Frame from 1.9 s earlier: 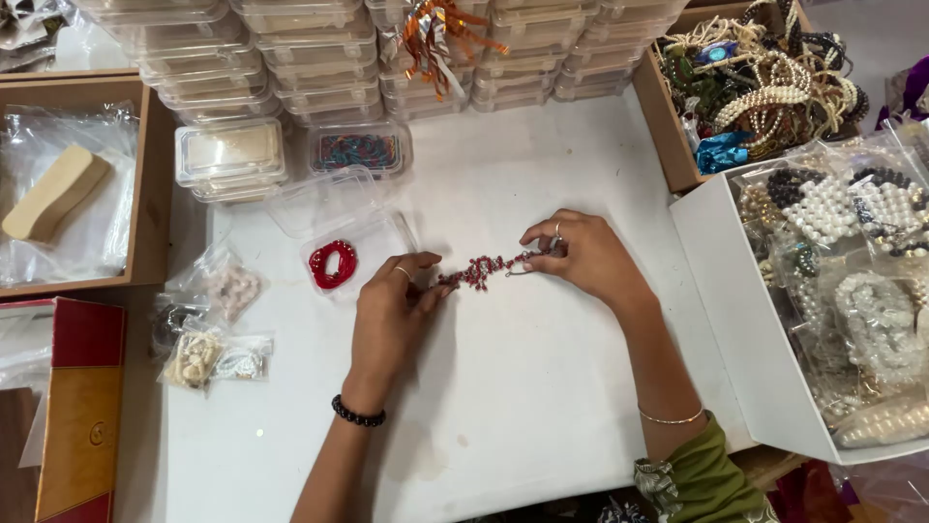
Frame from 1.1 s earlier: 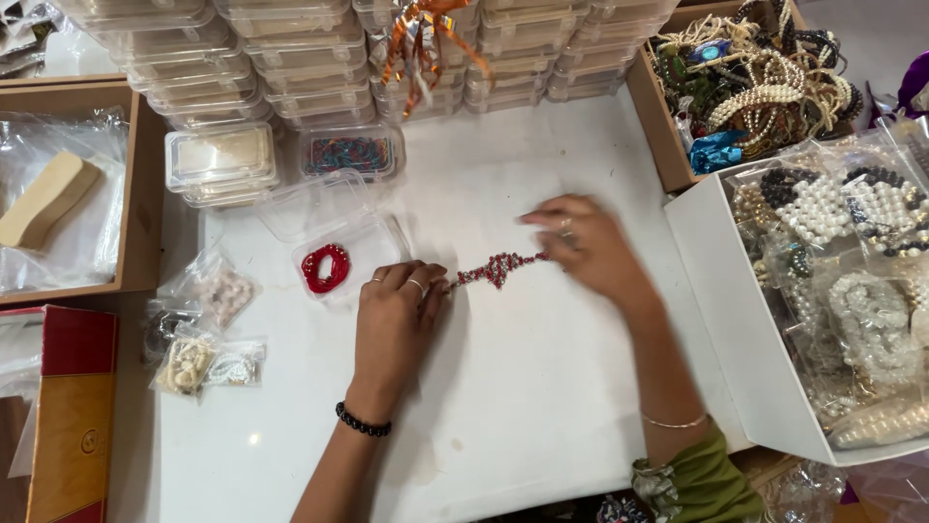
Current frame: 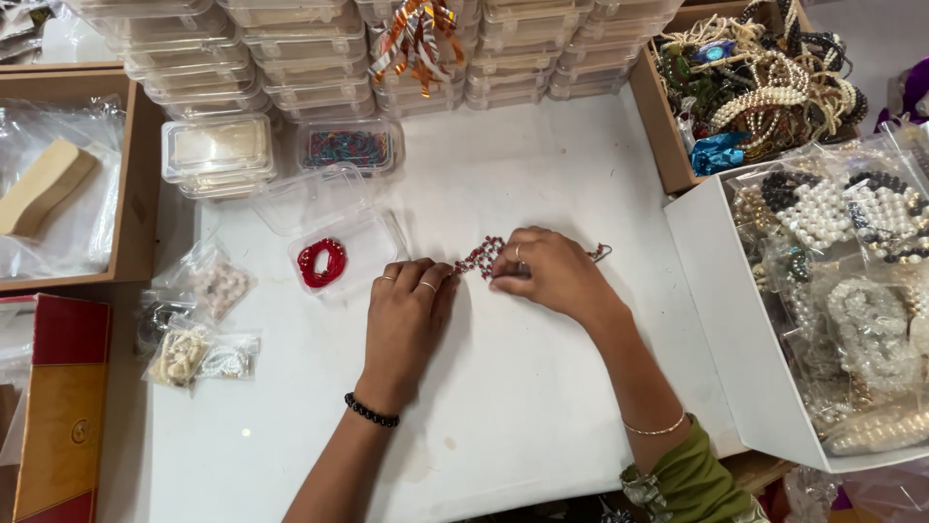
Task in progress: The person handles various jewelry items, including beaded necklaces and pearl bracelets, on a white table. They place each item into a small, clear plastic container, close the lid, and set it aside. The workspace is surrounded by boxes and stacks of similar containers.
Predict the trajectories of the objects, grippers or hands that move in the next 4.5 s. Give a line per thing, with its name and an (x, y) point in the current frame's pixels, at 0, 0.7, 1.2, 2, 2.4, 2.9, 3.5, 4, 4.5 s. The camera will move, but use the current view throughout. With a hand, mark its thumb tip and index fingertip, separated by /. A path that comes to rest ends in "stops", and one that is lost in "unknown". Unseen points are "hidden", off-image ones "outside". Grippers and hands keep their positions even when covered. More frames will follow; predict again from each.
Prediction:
dark red beaded necklace: (488, 257) (506, 292) (499, 280) (444, 241) (363, 190) (333, 190) (322, 190) (309, 192) (332, 216)
left hand: (453, 283)/(446, 268) (449, 296)/(441, 288) (436, 292)/(430, 285) (423, 258)/(438, 273) (471, 296)/(481, 290) (500, 324)/(500, 317) stops
right hand: (493, 289)/(497, 277) (503, 274)/(497, 265) (514, 260)/(515, 257) (447, 217)/(458, 199) (362, 124)/(388, 123) (340, 138)/(359, 136) (334, 140)/(341, 127) (328, 141)/(330, 122) (333, 170)/(329, 161)

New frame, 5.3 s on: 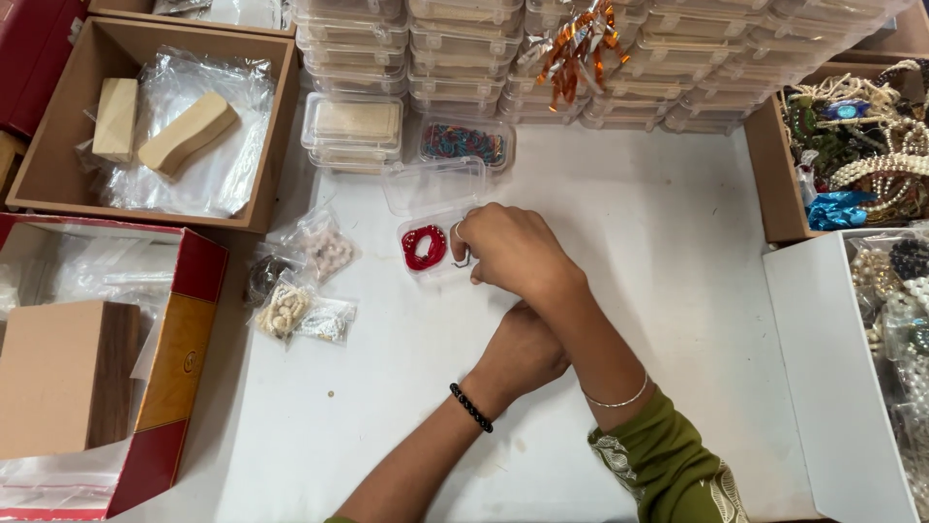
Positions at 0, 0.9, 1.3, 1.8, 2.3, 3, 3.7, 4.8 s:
dark red beaded necklace: hidden hidden (472, 225) (472, 236) (467, 236) (476, 202) (466, 238) (456, 245)
left hand: (571, 338)/(572, 333) (575, 337)/(567, 337) (577, 333)/(582, 327) (576, 333)/(583, 325) (576, 331)/(581, 325) (573, 332)/(581, 323) (377, 228)/(359, 203) (410, 249)/(436, 211)
right hand: (481, 279)/(467, 257) (473, 241)/(466, 237) (492, 181)/(499, 168) (489, 206)/(493, 191) (475, 203)/(476, 191) (493, 177)/(510, 163) (469, 185)/(478, 118) (487, 280)/(474, 235)

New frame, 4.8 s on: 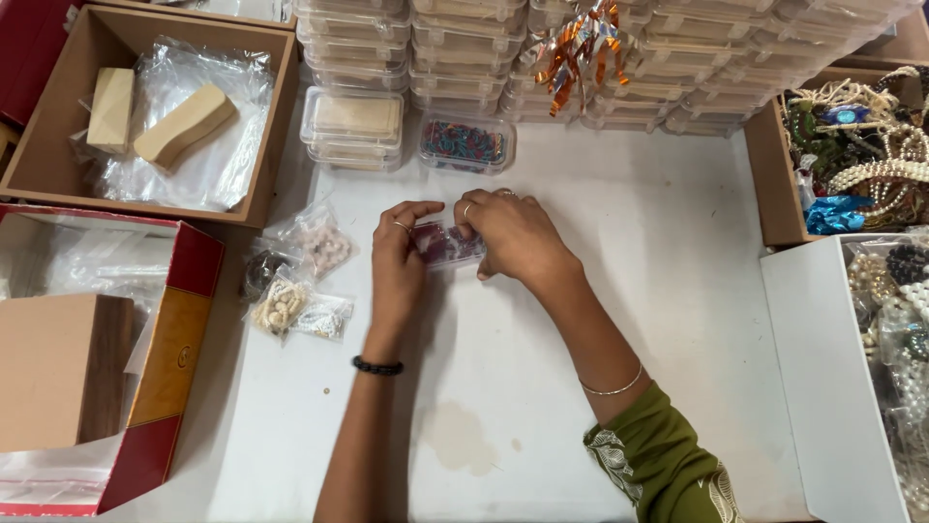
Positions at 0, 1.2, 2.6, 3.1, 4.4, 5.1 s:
dark red beaded necklace: (456, 244) (477, 201) (502, 138) stops
clear plastic box with red beads: (446, 243) (463, 197) (474, 135) stops
multi-strand pearl necklace: (881, 171) (881, 171) (881, 171) (881, 171) outside (548, 222)
green and blue pendant necklace with cord: (845, 116) (845, 116) (845, 116) (845, 116) hidden (589, 219)
left hand: (409, 247)/(436, 209) (445, 243)/(403, 172) (425, 217)/(417, 186) (726, 194)/(730, 184) outside (535, 203)/(531, 177)
right hand: (486, 279)/(474, 234) (500, 230)/(497, 197) (529, 228)/(541, 173) (557, 270)/(552, 234) (538, 274)/(532, 255) (537, 284)/(527, 264)

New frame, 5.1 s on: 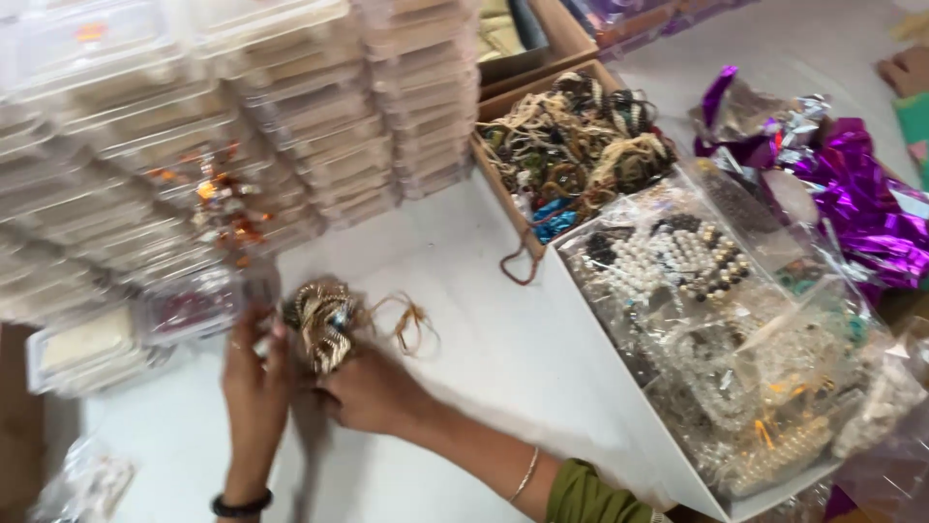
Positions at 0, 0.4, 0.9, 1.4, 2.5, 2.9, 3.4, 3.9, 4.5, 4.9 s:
multi-strand pearl necklace: (324, 328) (306, 326) (337, 378) (344, 389) (349, 376) (357, 371) (321, 380) (345, 401) (315, 368) (318, 373)
green and blue pendant necklace with cord: (345, 315) (326, 302) stops
left hand: (274, 333)/(263, 308) (275, 393)/(270, 355) (343, 419)/(323, 403) (301, 414)/(308, 402) (306, 413)/(321, 405) (298, 426)/(319, 418) (243, 414)/(276, 360) (280, 409)/(348, 424) (324, 403)/(313, 375) (321, 401)/(292, 372)
right hand: (323, 401)/(306, 387) (318, 381)/(321, 345) (347, 358)/(343, 362) (368, 316)/(351, 327) (369, 354)/(346, 337) (371, 344)/(352, 325) (345, 401)/(310, 358) (341, 385)/(318, 354) (338, 389)/(339, 366) (341, 396)/(329, 363)

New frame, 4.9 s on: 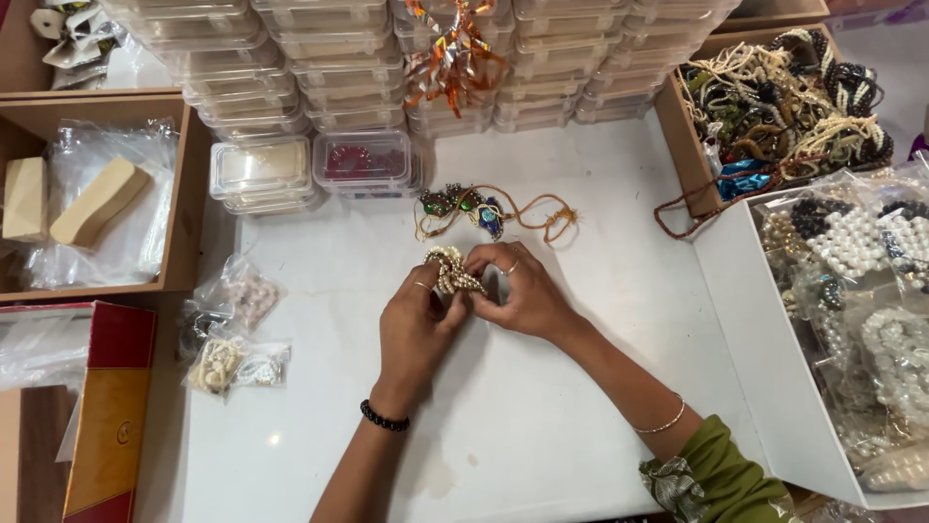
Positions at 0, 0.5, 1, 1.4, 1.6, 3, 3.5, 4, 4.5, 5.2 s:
multi-strand pearl necklace: (453, 272) (464, 296) (454, 306) (431, 304) (441, 294) (451, 292) (502, 249) (503, 257) (508, 255) (449, 323)
clear plastic box with red sticker: hidden hidden hidden hidden hidden outside (357, 340) (444, 327) (465, 321) (463, 323)
left hand: (462, 295)/(441, 262) (461, 319)/(459, 294) (450, 296)/(457, 298) (416, 290)/(412, 290) (387, 357)/(372, 352) outside (392, 377)/(407, 339) (422, 323)/(436, 270) (432, 327)/(436, 290) (450, 345)/(444, 308)
right hand: (474, 298)/(473, 264) (480, 314)/(449, 271) (470, 322)/(445, 283) (468, 299)/(450, 267) (467, 293)/(450, 261) (479, 286)/(468, 251) (511, 251)/(515, 214) (506, 265)/(507, 227) (514, 267)/(539, 236) (477, 335)/(460, 289)

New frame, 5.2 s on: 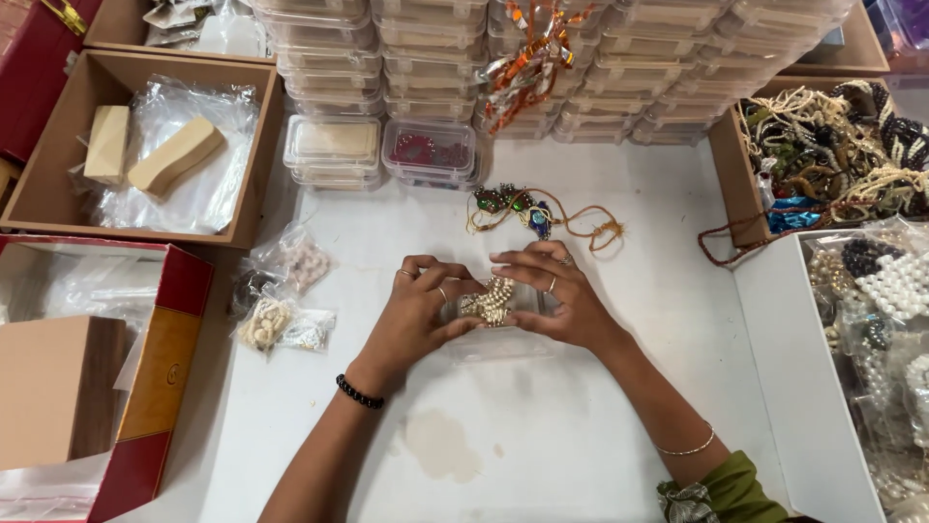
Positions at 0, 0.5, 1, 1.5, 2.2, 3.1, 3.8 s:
left hand: (479, 328)/(478, 291) (458, 300)/(447, 294) (473, 319)/(470, 273) (464, 313)/(466, 300) (465, 323)/(461, 311) (445, 310)/(459, 292) (464, 382)/(464, 269)
right hand: (506, 322)/(497, 274) (526, 305)/(516, 298) (522, 323)/(483, 310) (526, 298)/(517, 300) (528, 291)/(511, 303) (642, 219)/(627, 206) (601, 289)/(546, 230)

